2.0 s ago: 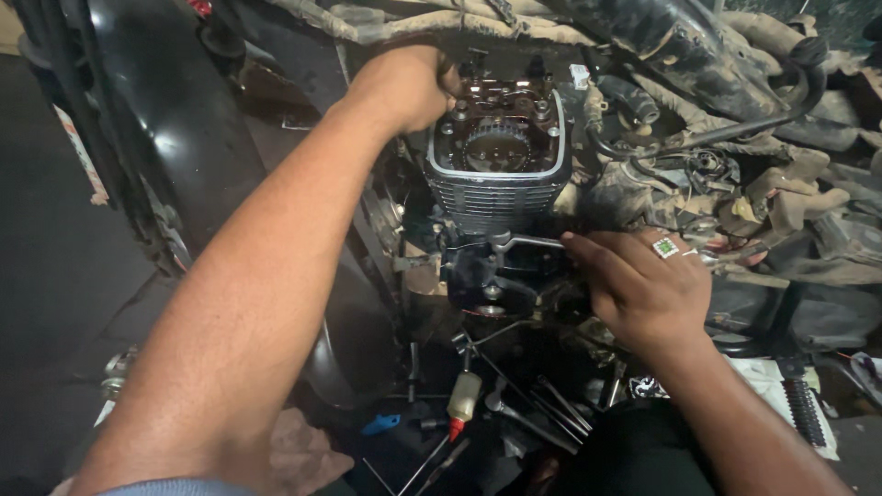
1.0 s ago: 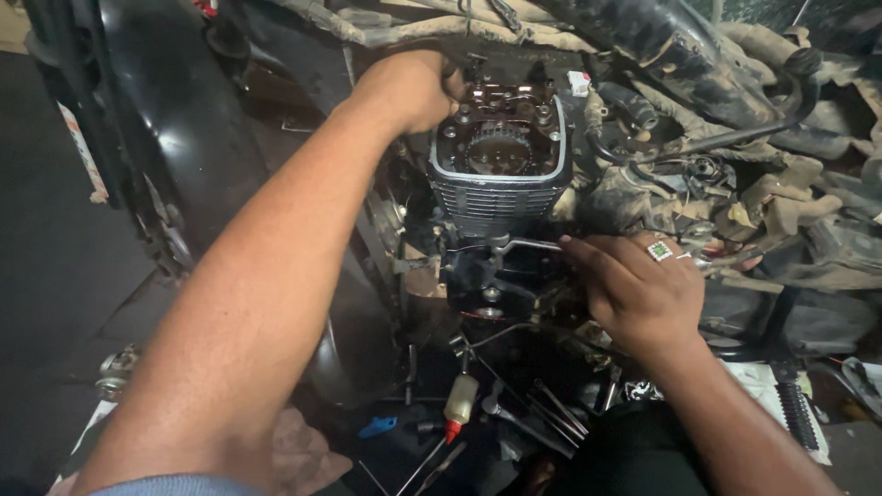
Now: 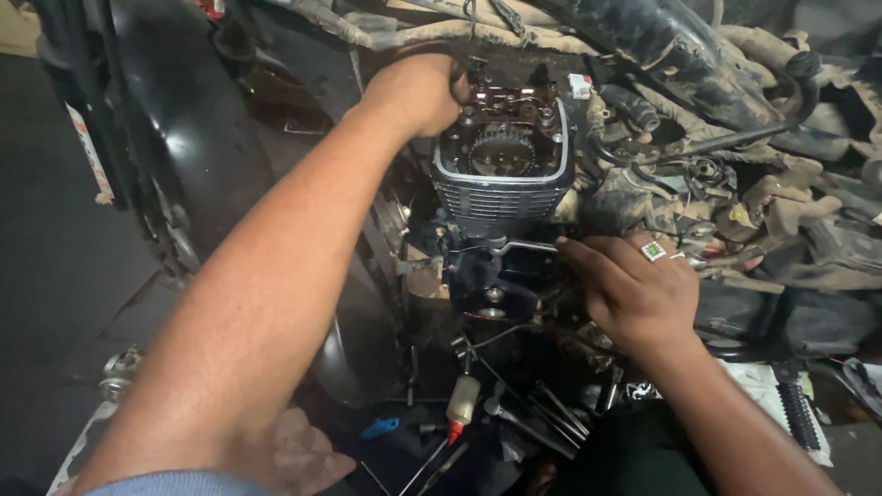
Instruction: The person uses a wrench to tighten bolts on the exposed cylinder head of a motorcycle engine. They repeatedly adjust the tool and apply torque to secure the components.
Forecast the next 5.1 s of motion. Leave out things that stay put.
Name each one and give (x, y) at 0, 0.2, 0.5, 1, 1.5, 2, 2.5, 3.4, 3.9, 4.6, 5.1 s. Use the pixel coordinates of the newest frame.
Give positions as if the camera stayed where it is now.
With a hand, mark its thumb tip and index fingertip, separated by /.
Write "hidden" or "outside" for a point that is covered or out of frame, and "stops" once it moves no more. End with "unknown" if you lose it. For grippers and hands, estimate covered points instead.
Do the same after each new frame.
silver offset ring wrench: (598, 254) (602, 253) (599, 253) (617, 219) (547, 97) (538, 105) (557, 92) (576, 73) (544, 106) (572, 82) (572, 81)
left hand: (449, 107)/(457, 95) (447, 108)/(458, 97) (449, 106)/(457, 96) (445, 115)/(460, 97) (456, 62)/(461, 71) (456, 72)/(461, 78) (459, 88)/(465, 85) (465, 84)/(470, 83) (461, 89)/(466, 84) (468, 77)/(473, 73) (470, 76)/(475, 75)
right hand: (592, 268)/(564, 241) (590, 264)/(567, 241) (589, 262)/(564, 240) (605, 226)/(579, 205) (525, 111)/(498, 77) (510, 121)/(500, 97) (540, 108)/(547, 112) (564, 101)/(506, 77) (510, 126)/(520, 130) (538, 123)/(507, 92) (543, 111)/(506, 89)

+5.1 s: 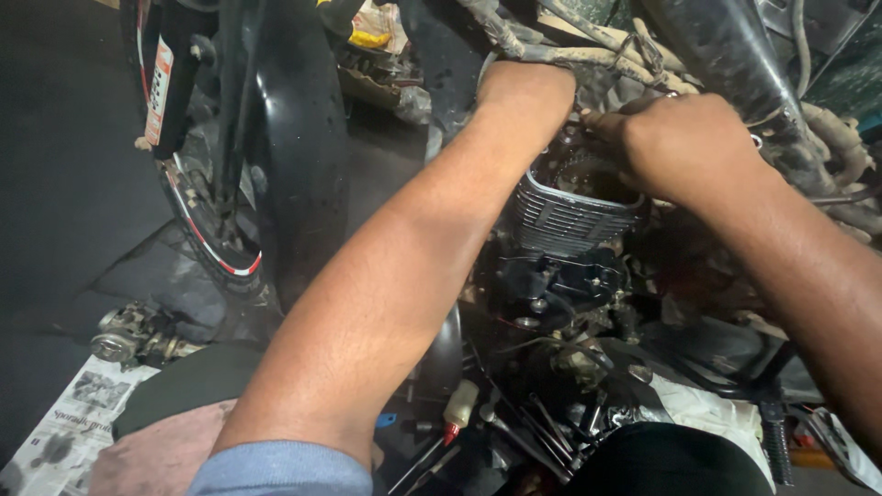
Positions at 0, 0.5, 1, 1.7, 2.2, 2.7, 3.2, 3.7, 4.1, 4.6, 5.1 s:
silver offset ring wrench: (659, 127) (659, 127) (659, 127) (659, 127) (635, 138) (657, 120) (662, 120) stops
left hand: (548, 100)/(551, 100) (552, 98)/(554, 97) (552, 96)/(555, 96) (548, 101)/(552, 97) (547, 113)/(549, 106) (553, 97)/(554, 98) (556, 97)/(557, 95) (560, 94)/(560, 94) (565, 102)/(562, 99) (572, 94)/(564, 96) (559, 109)/(556, 108)
right hand: (625, 148)/(591, 121) (609, 161)/(593, 122) (634, 152)/(592, 116) (631, 150)/(591, 117) (590, 148)/(595, 145) (636, 130)/(638, 131) (637, 137)/(596, 113) (646, 133)/(591, 108) (655, 140)/(607, 111) (655, 143)/(609, 109) (640, 145)/(589, 104)

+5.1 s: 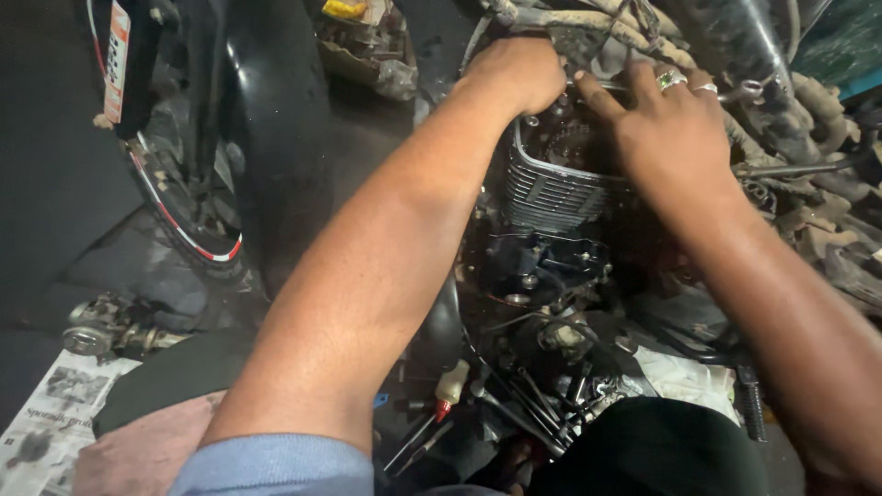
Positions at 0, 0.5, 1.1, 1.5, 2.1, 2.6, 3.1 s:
silver offset ring wrench: (657, 87) (646, 109) (597, 137) (594, 128) (613, 122) (541, 138) (531, 147)
left hand: (548, 79)/(544, 79) (553, 75)/(550, 75) (563, 67)/(550, 70) (554, 73)/(552, 69) (574, 62)/(558, 65) stops
right hand: (631, 115)/(580, 73) (671, 137)/(640, 98) (573, 152)/(589, 134) (594, 147)/(602, 131) (634, 138)/(634, 137) (532, 183)/(533, 163) (500, 187)/(518, 168)

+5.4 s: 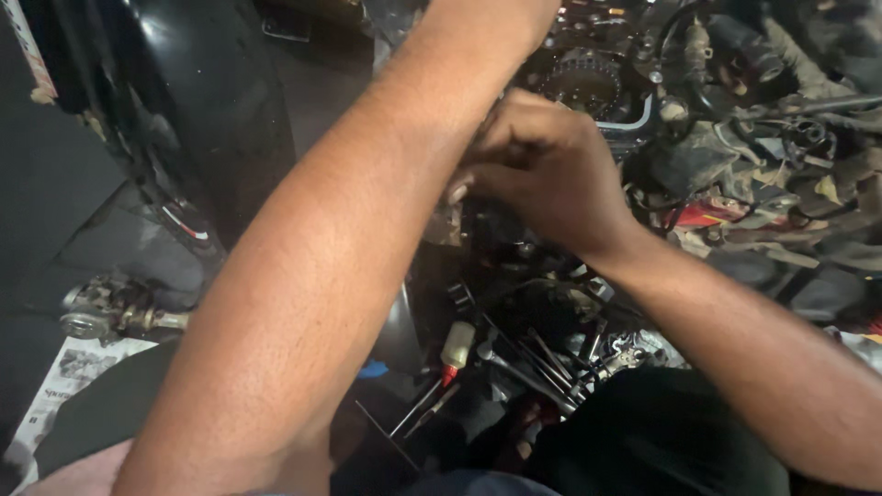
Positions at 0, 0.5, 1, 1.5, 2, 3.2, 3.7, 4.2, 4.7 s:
silver offset ring wrench: hidden hidden hidden (482, 85) (807, 261) (655, 381) (662, 386) (651, 377) (646, 375)
right hand: (459, 180)/(478, 174) (447, 165)/(456, 160) (431, 141)/(428, 119) (423, 175)/(453, 116) outside/(852, 340) (658, 363)/(620, 394) (659, 370)/(619, 405) (644, 360)/(605, 387) (638, 355)/(602, 386)

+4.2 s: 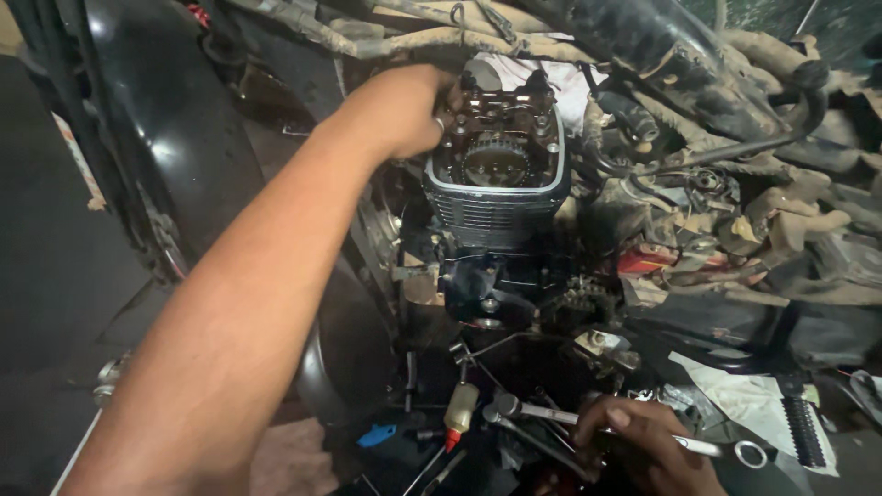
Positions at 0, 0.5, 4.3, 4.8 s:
silver offset ring wrench: (630, 430) (624, 428) (592, 424) (593, 425)
right hand: (618, 411)/(585, 442) (611, 406)/(582, 442) (568, 406)/(542, 428) (569, 407)/(541, 424)

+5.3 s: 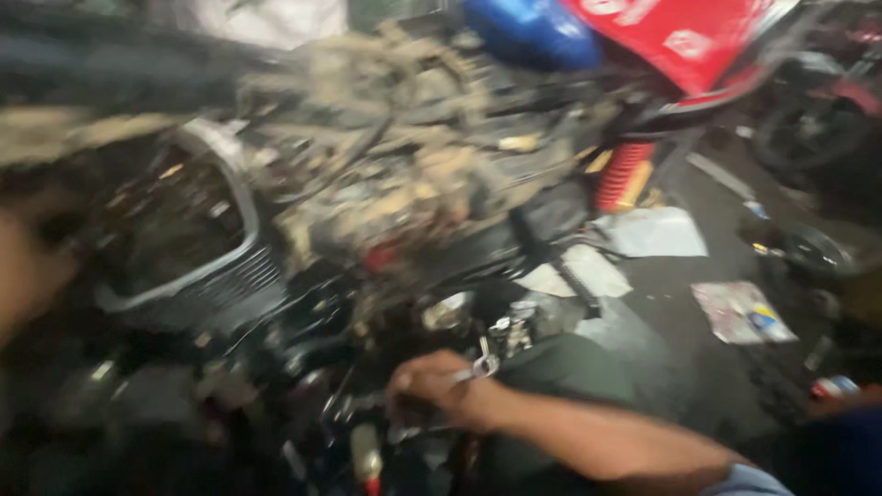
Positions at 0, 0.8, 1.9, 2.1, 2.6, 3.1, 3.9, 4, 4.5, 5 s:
silver offset ring wrench: (425, 387) (358, 309) (374, 293) (377, 287) (381, 283) (384, 284) (390, 289) (392, 288) (394, 294) (396, 300)
right hand: (401, 375)/(395, 408) (344, 297)/(324, 331) (363, 281)/(341, 317) (364, 278)/(341, 311) (370, 271)/(347, 302) (372, 273)/(349, 304) (382, 276)/(361, 310) (382, 277)/(363, 312) (380, 283)/(362, 320) (384, 288)/(371, 327)

